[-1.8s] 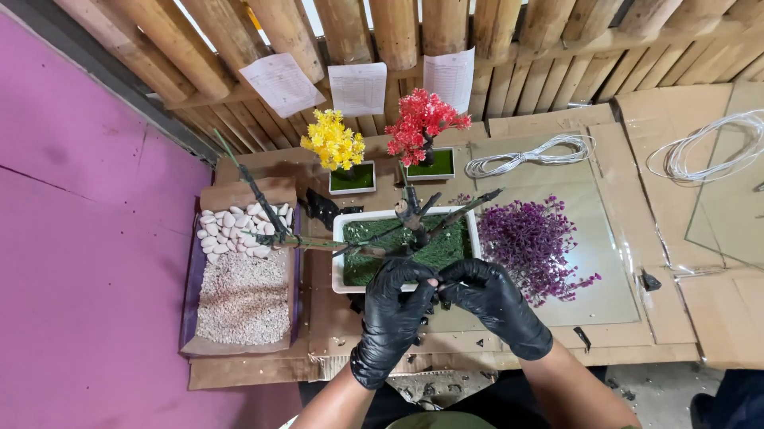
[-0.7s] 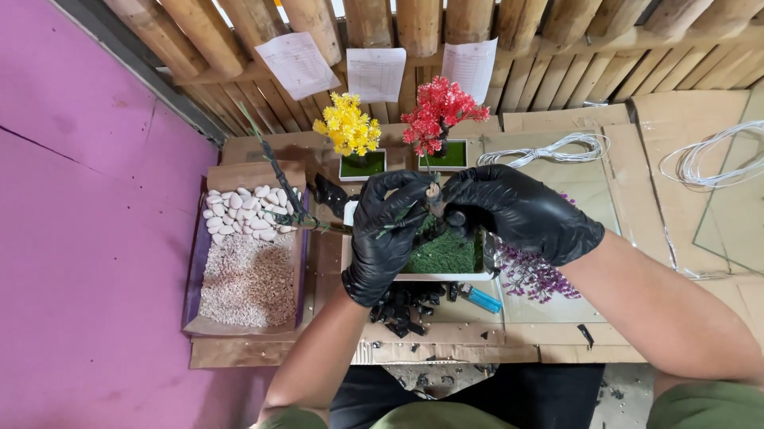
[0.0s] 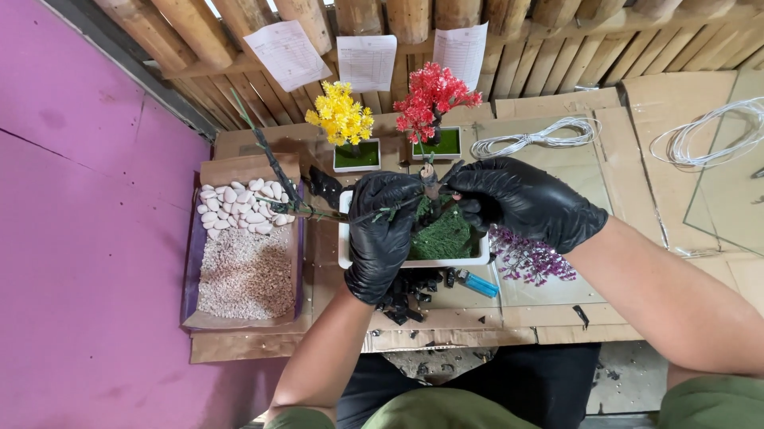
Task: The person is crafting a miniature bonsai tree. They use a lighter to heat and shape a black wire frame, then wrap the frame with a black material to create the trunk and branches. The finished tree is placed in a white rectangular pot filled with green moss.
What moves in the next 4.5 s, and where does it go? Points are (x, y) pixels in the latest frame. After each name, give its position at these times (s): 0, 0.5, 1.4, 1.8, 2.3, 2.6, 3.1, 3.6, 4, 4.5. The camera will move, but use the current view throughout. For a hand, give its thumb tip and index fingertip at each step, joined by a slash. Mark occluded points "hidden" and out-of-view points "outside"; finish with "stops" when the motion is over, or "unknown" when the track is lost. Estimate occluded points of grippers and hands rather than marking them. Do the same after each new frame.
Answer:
black plastic wrapping strip: (439, 197) (443, 208) (431, 232) (435, 231) (440, 221) (449, 203) (449, 270) (451, 275) (447, 272) (442, 283)
left hand: (426, 193)/(418, 180) (424, 201)/(418, 188) (421, 229)/(431, 202) (433, 225)/(427, 205) (431, 213)/(428, 198) (419, 200)/(412, 190) (434, 265)/(434, 256) (435, 264)/(431, 257) (428, 263)/(423, 258) (427, 269)/(422, 265)
right hand: (449, 173)/(449, 194) (461, 196)/(457, 214) (434, 219)/(437, 230) (439, 222)/(441, 231) (450, 221)/(452, 227) (467, 204)/(469, 198) (464, 280)/(466, 277) (473, 280)/(470, 275) (474, 281)/(469, 274) (448, 302)/(446, 223)

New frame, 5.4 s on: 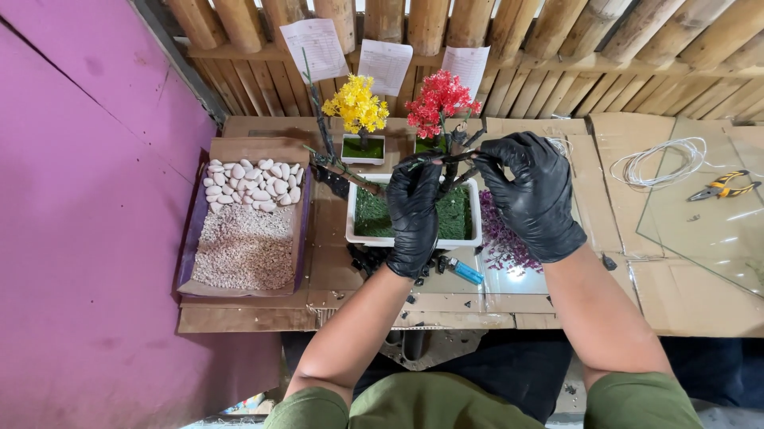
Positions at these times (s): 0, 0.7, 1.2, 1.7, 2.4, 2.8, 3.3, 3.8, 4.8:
black plastic wrapping strip: (457, 158) (459, 163) (459, 170) (462, 175) (463, 156) (460, 145) (444, 142) (444, 145) (440, 162)
left hand: (438, 162)/(429, 156) (443, 167)/(437, 158) (447, 159)/(442, 154) (449, 160)/(446, 152) (446, 160)/(438, 145) (447, 156)/(440, 148) (447, 154)/(441, 147) (452, 156)/(446, 151) (428, 181)/(434, 169)
right hand: (479, 149)/(482, 148) (475, 164)/(478, 161) (474, 182)/(479, 177) (469, 192)/(474, 190) (466, 160)/(472, 161) (452, 138)/(459, 141) (432, 142)/(428, 138) (491, 118)/(489, 82) (450, 161)/(460, 151)

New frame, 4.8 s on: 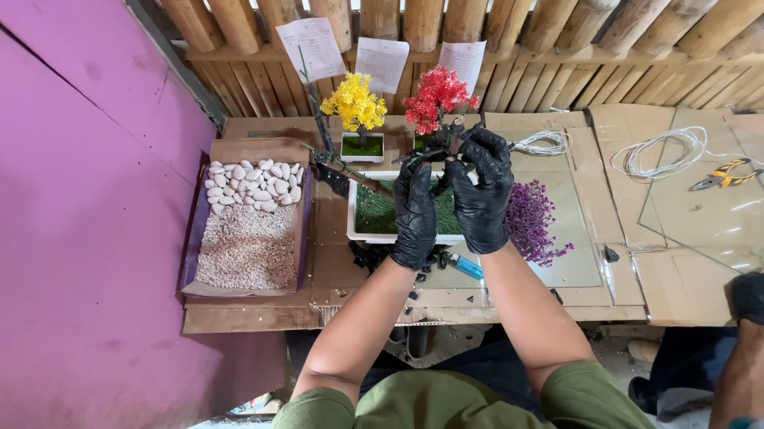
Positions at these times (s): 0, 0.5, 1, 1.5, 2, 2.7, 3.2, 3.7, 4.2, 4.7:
black plastic wrapping strip: (439, 156) (440, 158) (445, 156) hidden hidden (440, 168) (446, 174) (456, 172) (450, 189) (453, 171)
left hand: (428, 176)/(434, 164) (436, 169)/(440, 155) (445, 149)/(435, 139) (410, 153)/(378, 135) (424, 149)/(433, 140) (439, 165)/(434, 159) (451, 175)/(447, 177) (457, 178)/(456, 188) (418, 170)/(427, 164) (447, 153)/(447, 149)
right hand: (449, 154)/(459, 144) (449, 157)/(458, 143) (447, 156)/(457, 142) (444, 158)/(457, 144) (448, 157)/(459, 143) (447, 158)/(459, 145) (451, 158)/(459, 143) (449, 170)/(470, 147) (455, 161)/(461, 156) (454, 150)/(465, 151)

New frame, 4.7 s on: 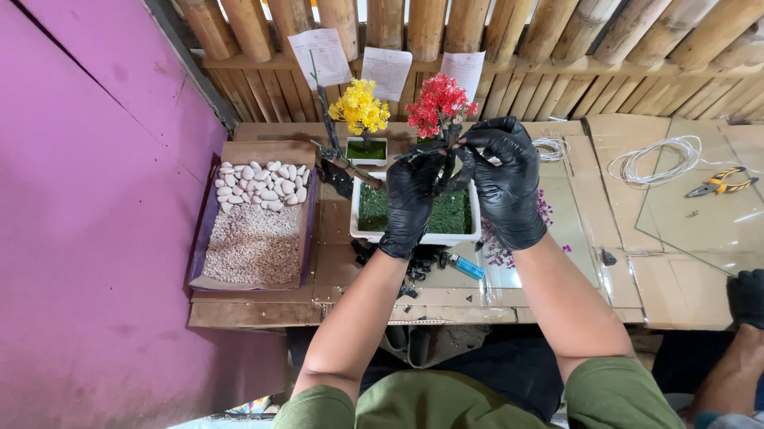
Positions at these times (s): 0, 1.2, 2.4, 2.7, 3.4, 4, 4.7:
black plastic wrapping strip: (449, 163) (443, 129) (428, 124) (436, 126) (433, 134) (438, 157) (448, 177)
left hand: (444, 148)/(444, 144) (436, 134)/(434, 125) (443, 125)/(438, 118) (435, 126)/(428, 118) (430, 133)/(422, 132) (436, 157)/(423, 149) (438, 176)/(433, 178)
right hand: (450, 142)/(460, 143) (453, 117)/(459, 107) (408, 109)/(409, 110) (460, 101)/(461, 91) (484, 206)/(481, 197) (475, 235)/(471, 229) (447, 194)/(460, 171)

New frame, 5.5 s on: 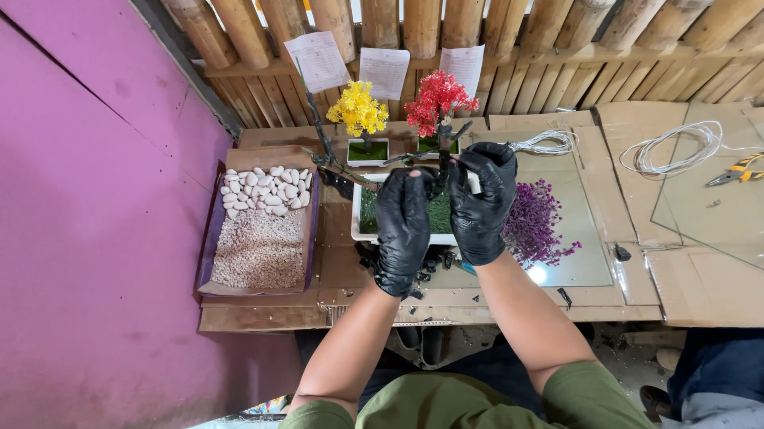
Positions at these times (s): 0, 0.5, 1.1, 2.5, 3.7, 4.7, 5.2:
black plastic wrapping strip: (443, 169) (449, 148) (444, 139) (429, 121) (424, 136) (446, 174) (444, 166)
left hand: (418, 169)/(435, 179) (433, 142)/(431, 134) (435, 150)/(430, 138) (446, 129)/(436, 122) (420, 126)/(418, 134) (439, 160)/(433, 161) (429, 175)/(433, 171)
right hand: (452, 158)/(457, 156) (459, 143)/(473, 140) (454, 126)/(462, 121) (414, 118)/(403, 106) (483, 158)/(487, 137) (440, 175)/(456, 152) (431, 152)/(442, 142)

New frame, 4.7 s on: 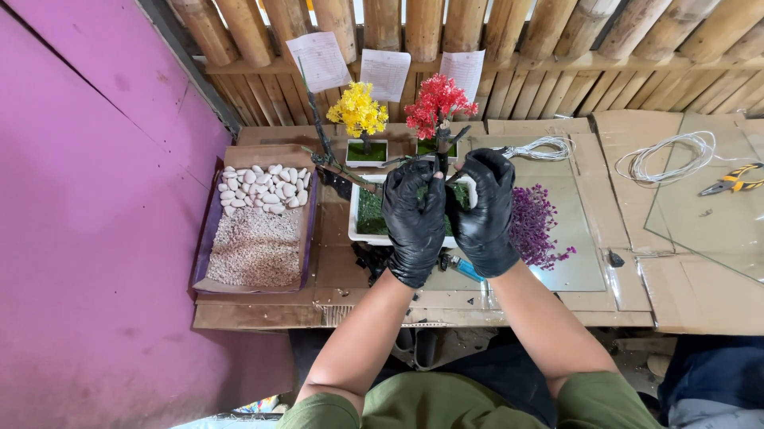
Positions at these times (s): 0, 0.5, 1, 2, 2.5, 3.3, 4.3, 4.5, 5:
black plastic wrapping strip: (446, 181) (445, 174) (449, 151) (447, 133) (459, 149) (441, 135) (436, 126) (444, 114) (442, 116)
left hand: (440, 168)/(434, 169) (431, 182)/(434, 178) (442, 153)/(441, 144) (444, 153)/(439, 145) (443, 152)/(440, 141) (432, 156)/(432, 142) (439, 123)/(443, 117) (435, 135)/(435, 115) (440, 118)/(441, 108)
right hand: (441, 182)/(457, 160) (433, 160)/(444, 150) (458, 146)/(466, 143) (452, 119)/(449, 116) (471, 143)/(479, 140) (444, 118)/(442, 117) (428, 117)/(423, 116) (456, 89)/(442, 91) (438, 125)/(441, 127)

